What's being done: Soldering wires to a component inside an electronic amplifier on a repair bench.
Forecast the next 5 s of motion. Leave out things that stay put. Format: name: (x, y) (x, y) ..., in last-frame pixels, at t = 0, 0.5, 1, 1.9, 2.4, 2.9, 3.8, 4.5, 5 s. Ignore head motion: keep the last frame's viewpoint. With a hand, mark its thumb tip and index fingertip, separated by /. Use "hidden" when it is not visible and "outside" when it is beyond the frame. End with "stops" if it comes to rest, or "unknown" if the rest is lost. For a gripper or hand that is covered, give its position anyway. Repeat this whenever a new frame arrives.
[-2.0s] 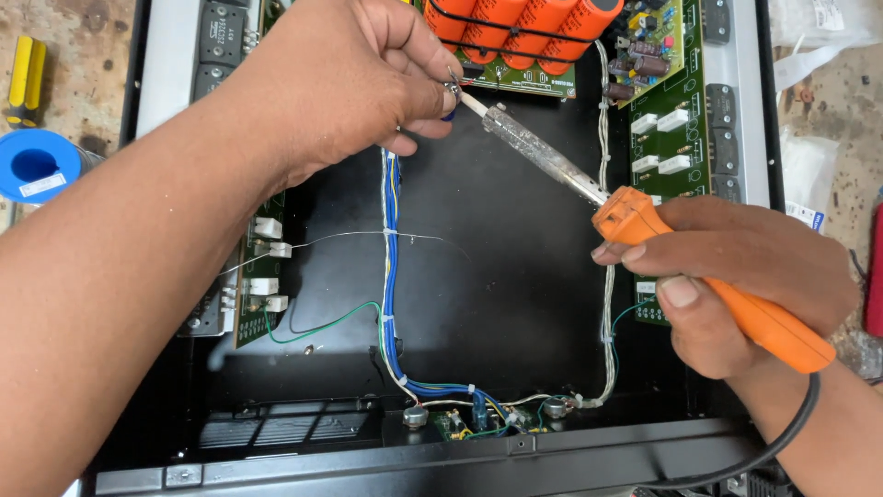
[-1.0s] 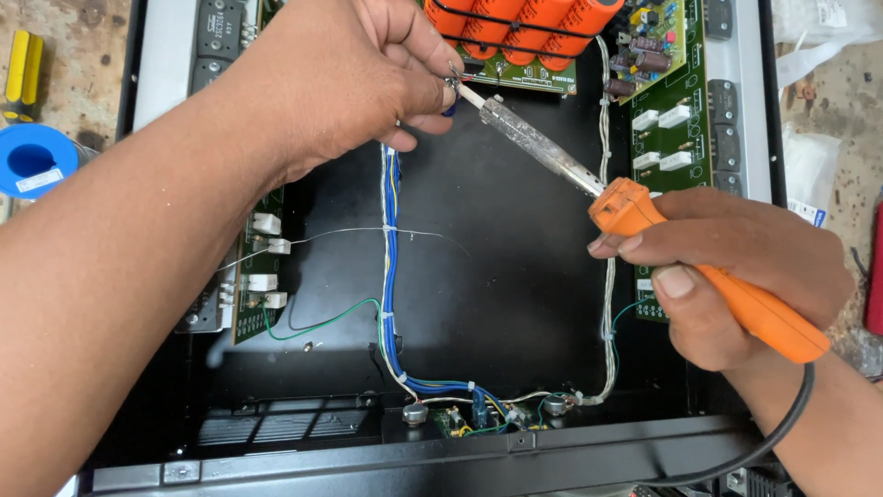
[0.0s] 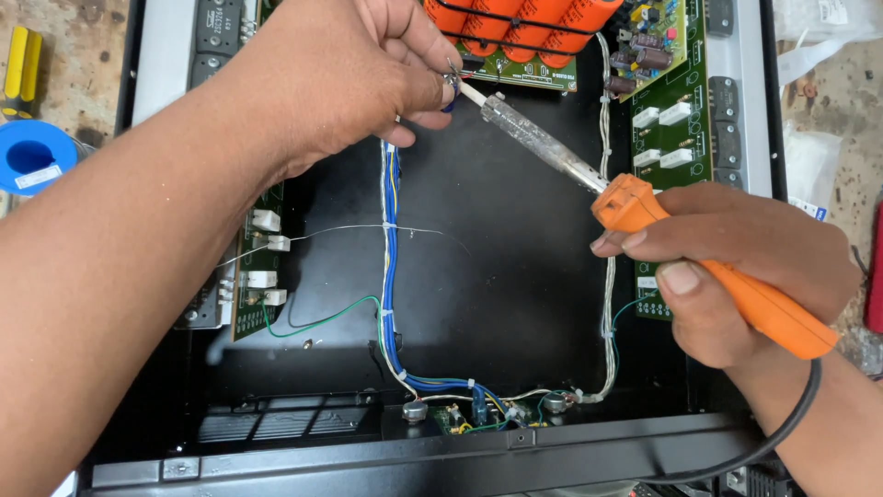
orange soldering iron: (648, 220) (647, 218) (674, 214) (703, 124) outside (549, 6) (557, 30) (545, 38) (541, 41)
small wired component with blue capacitor: (451, 90) (450, 89) (451, 89) (449, 90) (451, 92) (460, 97) (480, 91) (476, 99) (470, 105)
left hand: (445, 92)/(451, 73) (442, 91)/(450, 73) (443, 95)/(450, 77) (444, 102)/(450, 87) (444, 110)/(455, 86) (439, 112)/(467, 83) (411, 70)/(441, 66) (445, 67)/(441, 90) (440, 89)/(453, 103)
right hand: (672, 252)/(627, 243) (668, 250)/(626, 240) (704, 260)/(661, 243) (667, 178)/(674, 155) (479, 127)/(528, 27) (481, 125)/(524, 21) (484, 115)/(536, 10) (476, 118)/(522, 20) (476, 122)/(517, 27)

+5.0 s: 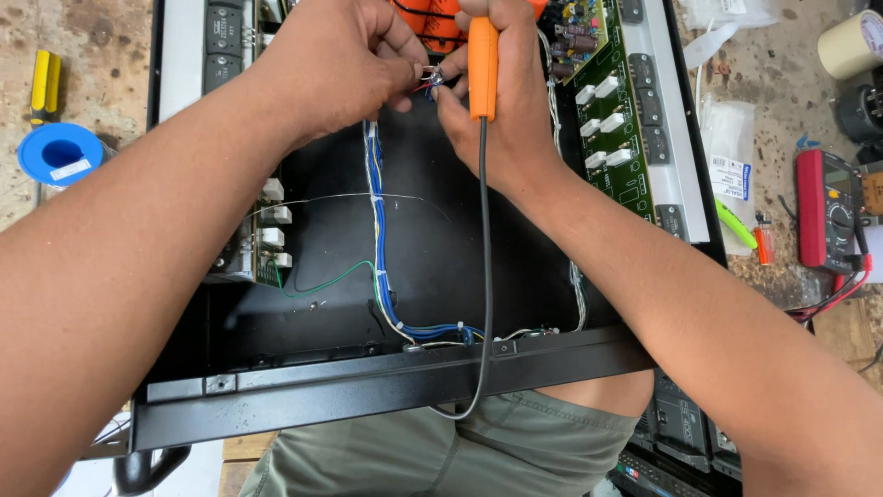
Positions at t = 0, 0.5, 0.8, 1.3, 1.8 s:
orange soldering iron: (483, 23) (474, 29) (471, 31) (502, 24) (693, 24)
small wired component with blue capacitor: (435, 81) (430, 86) (427, 89) (427, 106) hidden
left hand: (410, 72)/(421, 82) (408, 76)/(429, 90) (412, 73)/(427, 92) (400, 86)/(418, 99) (451, 113)/(417, 125)
right hand: (442, 96)/(463, 11) (439, 101)/(453, 15) (441, 101)/(452, 17) (477, 88)/(485, 12) outside

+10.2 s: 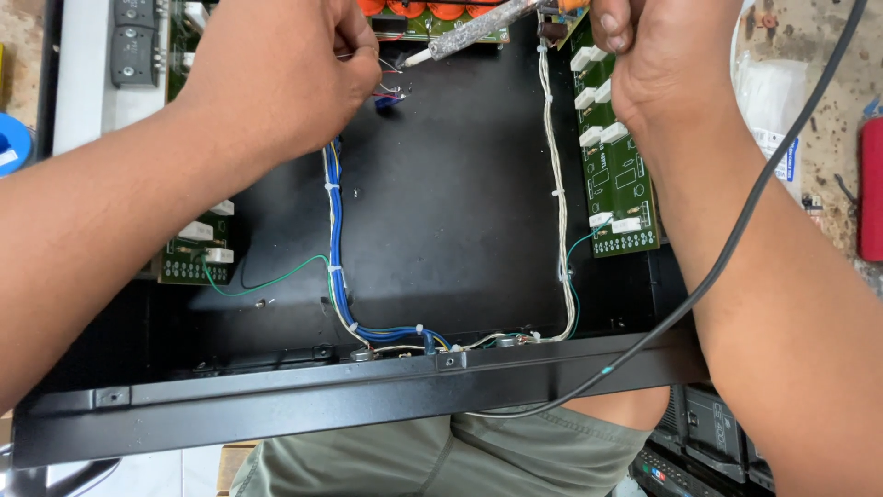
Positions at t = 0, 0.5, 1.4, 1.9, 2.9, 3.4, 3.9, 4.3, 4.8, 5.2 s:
orange soldering iron: (555, 4) (561, 3) outside outside outside outside outside outside outside outside
small wired component with blue capacitor: (389, 99) (389, 99) (389, 99) (389, 99) (394, 98) (373, 42) (367, 23) (349, 17) (371, 29) (374, 17)
left hand: (346, 52)/(322, 86) (346, 66)/(340, 99) unknown
right hand: outside outside outside outside outside outside (373, 50)/outside (356, 47)/outside (372, 49)/outside (379, 40)/outside

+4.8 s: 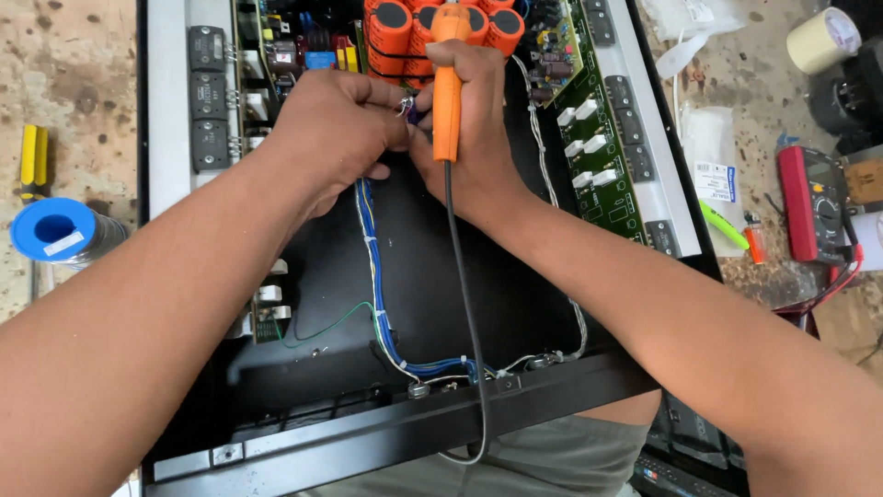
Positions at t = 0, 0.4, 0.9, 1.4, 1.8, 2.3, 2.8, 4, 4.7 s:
orange soldering iron: (450, 34) (465, 34) (462, 57) (455, 64) stops
left hand: (409, 136)/(414, 109) (404, 126)/(413, 104) (399, 102)/(403, 109) (406, 105)/(406, 113) (406, 116)/(408, 121) (400, 108)/(409, 110) (402, 105)/(413, 91) (388, 123)/(399, 134) (395, 121)/(405, 133)
right hand: (411, 125)/(430, 55) (418, 118)/(447, 45) (430, 118)/(443, 48) (429, 114)/(436, 54) (436, 118)/(441, 59) (428, 117)/(439, 65) (437, 111)/(439, 59) (427, 120)/(435, 62) (432, 109)/(428, 59)

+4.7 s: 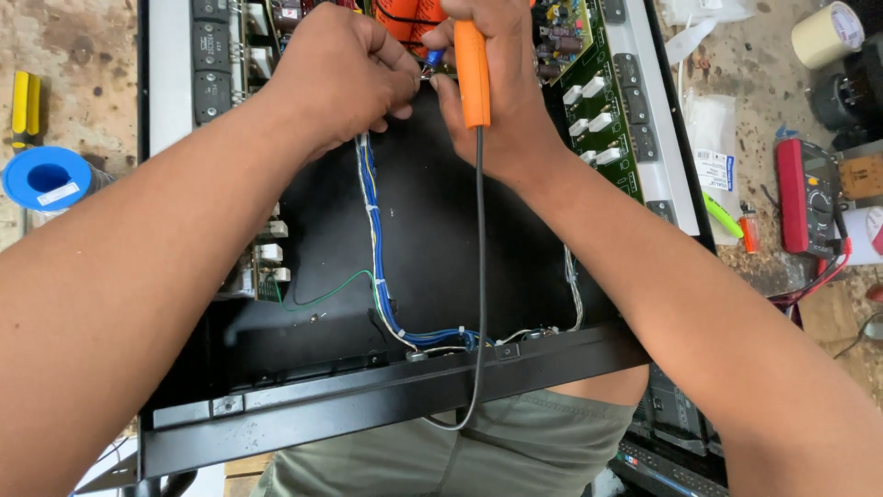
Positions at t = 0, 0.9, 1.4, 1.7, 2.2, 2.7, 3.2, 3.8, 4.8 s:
orange soldering iron: (469, 28) (595, 44) (598, 125) (587, 144) (569, 159) (559, 162) (554, 164) (550, 167) (562, 166)
small wired component with blue capacitor: (430, 64) (426, 118) (433, 132) (434, 131) (435, 136) (435, 140) (431, 144) stops
left hand: (404, 87)/(414, 99) (388, 128)/(399, 142) (400, 139)/(404, 153) (402, 141)/(407, 157) (406, 149)/(409, 159) (390, 148)/(393, 171) (389, 151)/(392, 172) stops
right hand: (443, 75)/(444, 17) (537, 47)/(551, 12) (612, 166)/(598, 136) (610, 165)/(586, 146) (597, 175)/(571, 161) (586, 178)/(560, 165) (581, 180)/(555, 168) (576, 183)/(553, 170) (593, 184)/(567, 169)

